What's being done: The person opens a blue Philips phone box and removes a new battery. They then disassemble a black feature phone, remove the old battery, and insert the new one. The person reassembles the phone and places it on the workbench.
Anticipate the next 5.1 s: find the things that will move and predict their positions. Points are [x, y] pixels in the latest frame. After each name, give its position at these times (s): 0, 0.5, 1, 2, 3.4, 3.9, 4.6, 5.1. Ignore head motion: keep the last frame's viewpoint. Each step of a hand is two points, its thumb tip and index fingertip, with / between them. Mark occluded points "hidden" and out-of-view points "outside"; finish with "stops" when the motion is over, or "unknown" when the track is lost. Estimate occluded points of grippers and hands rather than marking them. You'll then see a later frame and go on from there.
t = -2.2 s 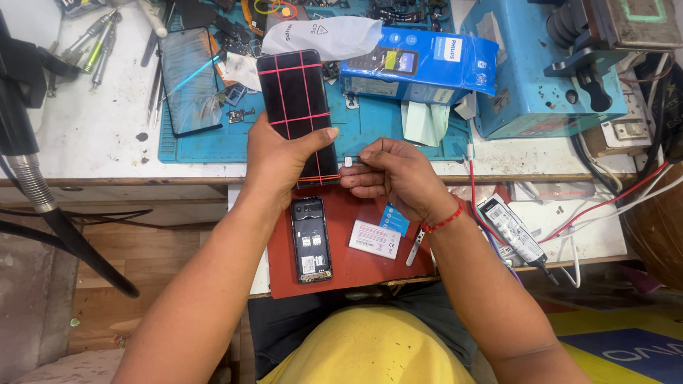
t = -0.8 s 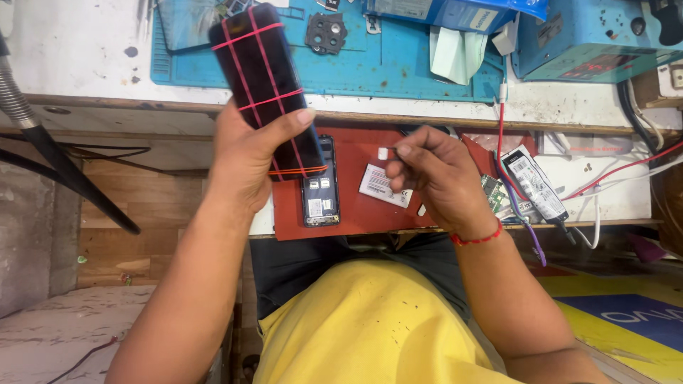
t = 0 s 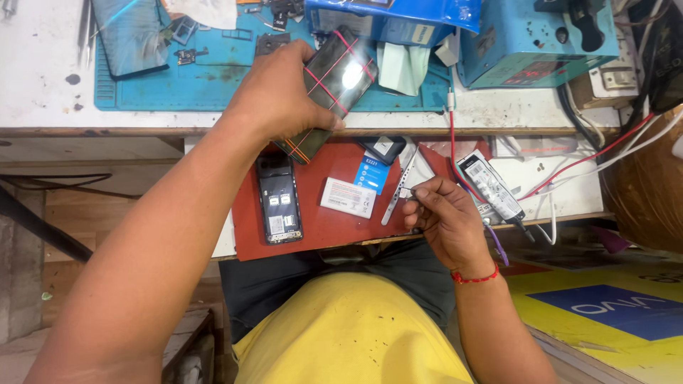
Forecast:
smartphone wrapped in pink rubber bands: [323, 96] [330, 96] [337, 95] [314, 101] stops
black feature phone: [279, 198] [279, 198] [279, 198] [279, 198] [267, 219] [338, 205] [348, 201] [349, 204]
small white SIM card: [406, 193] [402, 194] [402, 192] [361, 206] hidden [394, 209] [364, 219] [361, 223]
dark SIM tray: [410, 193] [407, 193] [407, 192] [360, 203] [339, 167] stops
left hand: [334, 127]/[311, 63] [337, 125]/[312, 69] [342, 118]/[316, 63] [359, 210]/[361, 211] [293, 244]/[270, 219] [290, 205]/[341, 194] [304, 206]/[352, 185] [302, 199]/[354, 184]
right hand: [425, 191]/[419, 193] [424, 191]/[418, 194] [422, 189]/[416, 193] [374, 208]/[362, 191] [357, 202]/[360, 196] [399, 212]/[400, 202] [374, 227]/[373, 222] [367, 232]/[365, 224]

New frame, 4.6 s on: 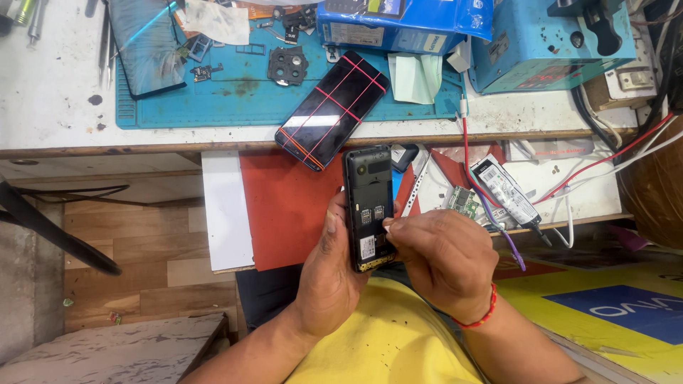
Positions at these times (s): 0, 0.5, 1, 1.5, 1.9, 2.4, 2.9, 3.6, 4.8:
black feature phone: [370, 208] [371, 211] [371, 210] [375, 212] [375, 215] [380, 225] [389, 231] [395, 239] [389, 245]
left hand: [328, 215]/[373, 192] [324, 208]/[375, 191] [323, 212]/[371, 193] [340, 224]/[376, 195] [344, 224]/[375, 194] [347, 222]/[387, 192] [364, 228]/[393, 201] [379, 235]/[404, 211] [369, 232]/[407, 230]
right hand: [396, 234]/[396, 229] [390, 239]/[389, 232] [391, 239]/[388, 233] [390, 239]/[383, 230] [388, 243]/[377, 230] [404, 232]/[411, 229] [400, 240]/[397, 228] [396, 250]/[401, 236] [394, 256]/[394, 243]

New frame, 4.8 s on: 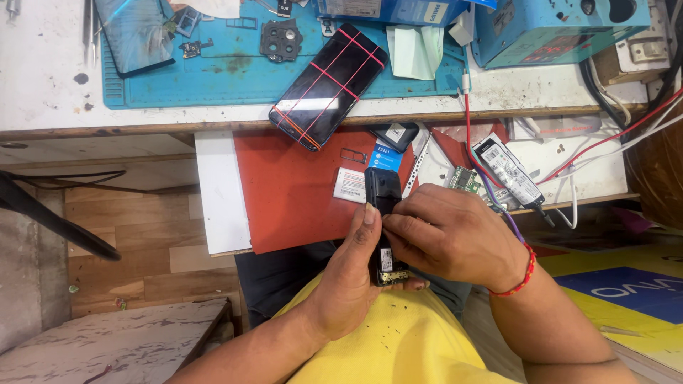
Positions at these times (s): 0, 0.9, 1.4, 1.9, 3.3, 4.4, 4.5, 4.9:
black feature phone: [386, 226] [393, 230] [383, 217] [374, 199] [380, 203] [385, 203] stops
small white SIM card: hidden hidden [401, 203] [389, 206] [379, 206] [382, 210] stops
left hand: [365, 213]/[405, 211] [364, 208]/[419, 223] [344, 204]/[401, 200] [332, 200]/[382, 172] [345, 208]/[384, 167] [339, 197]/[397, 178] stops
right hand: [391, 237]/[391, 224] [403, 228]/[401, 218] [413, 212]/[402, 197] [396, 209]/[413, 208] [387, 219]/[420, 233] [398, 220]/[399, 199] [397, 218]/[396, 195] [395, 212]/[392, 193]

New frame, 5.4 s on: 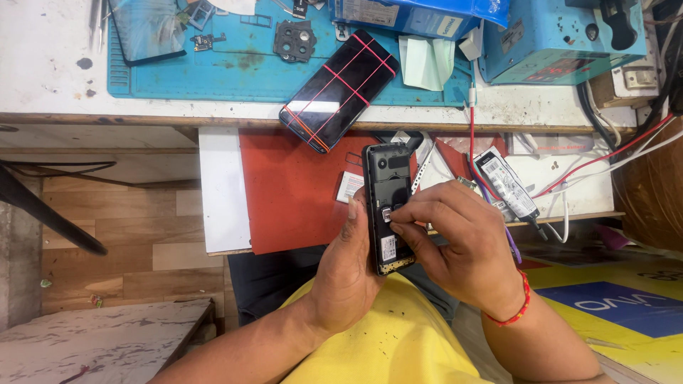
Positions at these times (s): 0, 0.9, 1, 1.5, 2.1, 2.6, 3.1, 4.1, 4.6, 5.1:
black feature phone: [390, 209] [395, 219] [399, 218] [400, 215] [393, 219] [381, 207] [254, 208] [339, 198] [360, 216] [356, 217]
white Philips battery: [356, 190] [356, 190] [356, 190] [356, 190] [356, 190] [356, 190] [356, 190] [387, 211] [372, 223] [354, 230]
left hand: [349, 204]/[399, 182] [369, 213]/[409, 198] [370, 212]/[410, 196] [382, 220]/[406, 191] [370, 214]/[393, 195] [349, 203]/[384, 188] [244, 201]/[261, 191] [292, 193]/[344, 165] [321, 192]/[377, 193] [325, 203]/[365, 206]
right hand: [398, 226]/[401, 214] [413, 242]/[401, 226] [411, 241]/[405, 227] [405, 231]/[410, 222] [396, 238]/[390, 220] [401, 229]/[413, 220] [392, 211]/[399, 180] [412, 217]/[407, 200] [388, 222]/[397, 197] [358, 232]/[359, 204]

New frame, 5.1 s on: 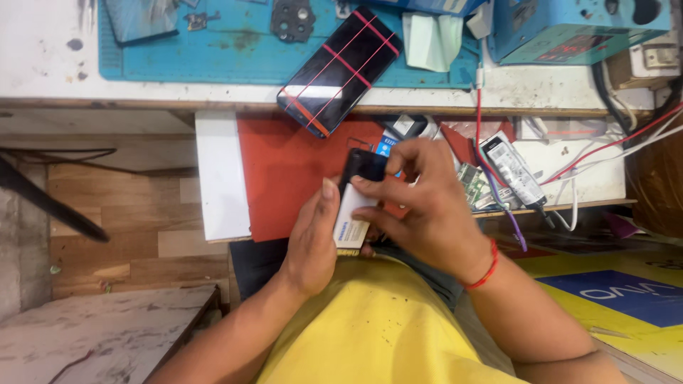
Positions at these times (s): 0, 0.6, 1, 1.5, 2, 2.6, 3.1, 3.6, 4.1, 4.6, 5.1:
black feature phone: [357, 202] [284, 197] [307, 204] [336, 201] [368, 215] [355, 199] [360, 191] [370, 207] [375, 235] [387, 231] [360, 192]
white Philips battery: [354, 213] [287, 208] [308, 213] [335, 211] [366, 210] [354, 209] [353, 194] hidden hidden hidden hidden
black phone back cover: [403, 126] [403, 126] [405, 126] [425, 176] [376, 232] [412, 225] [375, 201] [372, 206] [381, 232] [392, 228] hidden
left hand: [325, 187]/[366, 191] [272, 189]/[298, 183] [294, 192]/[319, 191] [290, 184]/[351, 184] [367, 219]/[393, 215] [319, 186]/[371, 186] [336, 193]/[375, 173] [374, 222]/[379, 194] [377, 257]/[393, 240] [385, 265]/[392, 238] [358, 207]/[360, 196]
right hand: [359, 217]/[360, 188] [394, 169]/[389, 151] [404, 146]/[410, 133] [468, 164]/[463, 161] [393, 190]/[391, 171] [443, 224]/[433, 192] [380, 239]/[388, 223] [384, 226]/[395, 197] [400, 219]/[392, 200] [389, 236]/[383, 199] [380, 214]/[364, 191]

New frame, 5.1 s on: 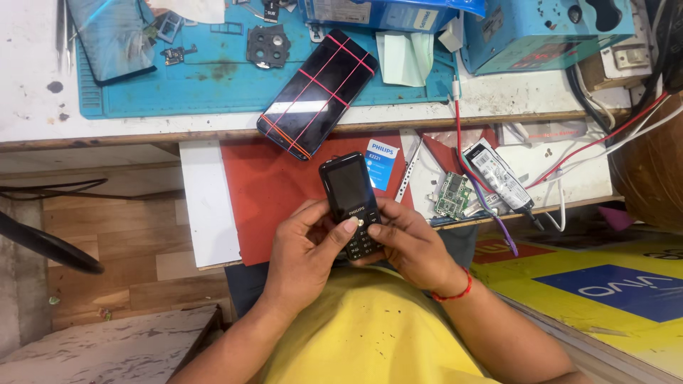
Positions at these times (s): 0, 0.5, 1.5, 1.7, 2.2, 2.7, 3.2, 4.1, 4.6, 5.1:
smartphone wrapped in pink rubber bands: [317, 95] [317, 95] [317, 95] [317, 95] [317, 95] [317, 95] [317, 95] [323, 87] [327, 127] [322, 146]
black feature phone: [353, 208] [358, 204] [356, 195] [356, 195] [356, 196] [319, 196] [185, 78] [191, 83] stops
dark SIM tray: [346, 162] [346, 162] [346, 162] [346, 162] [346, 162] [346, 162] [346, 162] [366, 179] [401, 210] [370, 222]
left hand: [352, 224]/[354, 211] [341, 215]/[352, 203] [339, 207]/[346, 190] [339, 207]/[346, 189] [339, 207]/[345, 190] [303, 177]/[307, 161] [189, 60]/[166, 50] [330, 135]/[281, 71] [355, 158]/[332, 119] [353, 181]/[337, 140]
right hand: [375, 228]/[358, 206] [381, 218]/[362, 205] [379, 209]/[360, 198] [379, 209]/[360, 197] [378, 209]/[358, 195] [357, 232]/[348, 210] [382, 179]/[382, 170] [373, 186]/[376, 179] [406, 214]/[407, 206] [382, 223]/[382, 219]

